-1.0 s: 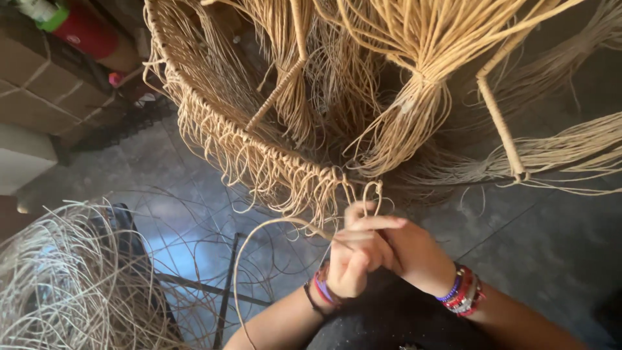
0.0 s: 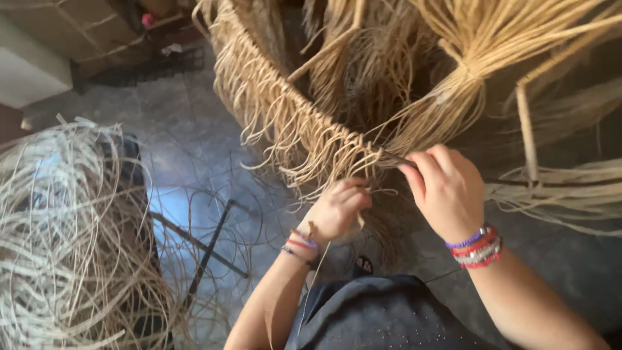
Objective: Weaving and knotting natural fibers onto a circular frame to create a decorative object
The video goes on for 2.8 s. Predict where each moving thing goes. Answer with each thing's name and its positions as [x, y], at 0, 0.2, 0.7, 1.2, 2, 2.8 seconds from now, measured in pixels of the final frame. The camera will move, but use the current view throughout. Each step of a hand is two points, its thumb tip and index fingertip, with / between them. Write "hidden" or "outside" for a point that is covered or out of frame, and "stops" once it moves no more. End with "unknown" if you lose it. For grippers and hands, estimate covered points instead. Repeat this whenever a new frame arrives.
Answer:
tan fiber strand: [358, 216] [338, 249] hidden hidden hidden hidden
left hand: [363, 206]/[366, 206] [325, 239]/[339, 233] [165, 326]/[179, 316] [54, 339]/[56, 329] [61, 270]/[67, 265] [27, 283]/[41, 273]
right hand: [400, 171]/[412, 157] [383, 209]/[389, 175] [220, 331]/[191, 317] [110, 332]/[75, 326] [116, 249]/[92, 248] [49, 306]/[40, 305]

